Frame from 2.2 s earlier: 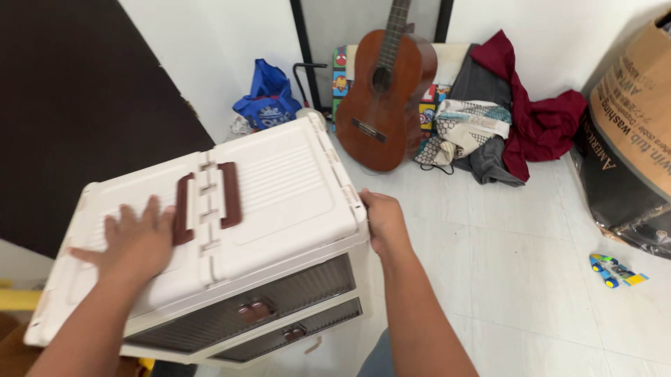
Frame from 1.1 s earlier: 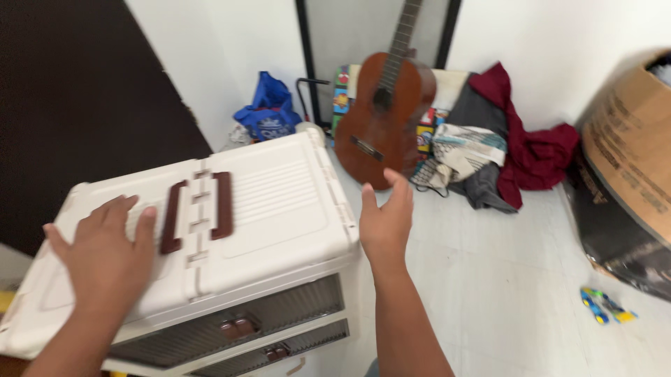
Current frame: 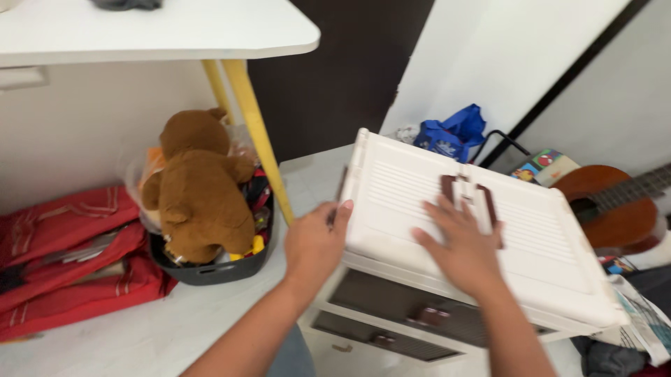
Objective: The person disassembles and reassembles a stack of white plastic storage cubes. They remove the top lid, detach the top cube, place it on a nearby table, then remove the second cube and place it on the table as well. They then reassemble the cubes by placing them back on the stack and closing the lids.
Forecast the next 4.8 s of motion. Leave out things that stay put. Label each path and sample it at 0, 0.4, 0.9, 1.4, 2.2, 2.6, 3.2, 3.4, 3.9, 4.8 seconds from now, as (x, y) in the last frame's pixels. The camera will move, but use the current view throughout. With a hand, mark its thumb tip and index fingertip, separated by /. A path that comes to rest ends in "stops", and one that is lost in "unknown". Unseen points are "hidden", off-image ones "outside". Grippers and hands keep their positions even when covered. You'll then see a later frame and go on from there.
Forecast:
folded white storage cube with brown handles (lid): (469, 218) (469, 218) (469, 218) (469, 218) (486, 230) (481, 224) (481, 217) (481, 215) (483, 210) (491, 162)
left hand: (343, 207)/(337, 209) (353, 214)/(350, 223) (351, 215)/(348, 231) (344, 224)/(331, 213) (408, 221)/(383, 193) (399, 186)/(390, 174) (387, 179)/(373, 169) (382, 183)/(365, 171) (392, 186)/(378, 160) (376, 130)/(369, 116)
right hand: (415, 234)/(426, 204) (444, 250)/(449, 220) (437, 252)/(446, 223) (445, 247)/(456, 221) (573, 270)/(609, 306) (590, 276)/(577, 282) (605, 268)/(588, 264) (616, 271)/(607, 264) (606, 274)/(597, 266) (628, 225)/(623, 208)

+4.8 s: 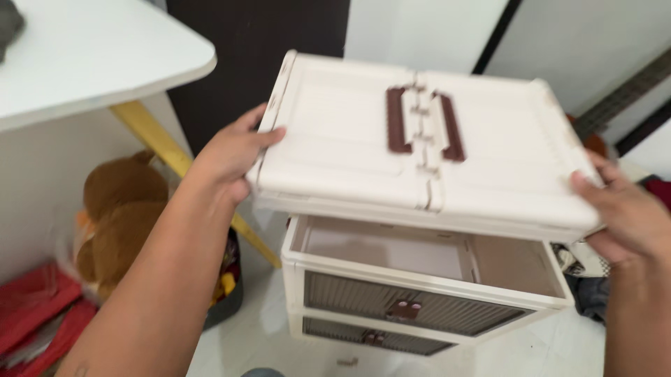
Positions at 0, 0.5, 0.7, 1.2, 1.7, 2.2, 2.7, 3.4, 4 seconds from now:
folded white storage cube with brown handles (lid): (424, 136) (435, 45) outside hidden hidden hidden hidden hidden hidden
left hand: (283, 130)/(278, 112) (233, 55)/(212, 38) outside unknown
right hand: (574, 173)/(568, 154) (621, 125)/(634, 100) (617, 95)/(613, 67) outside unknown

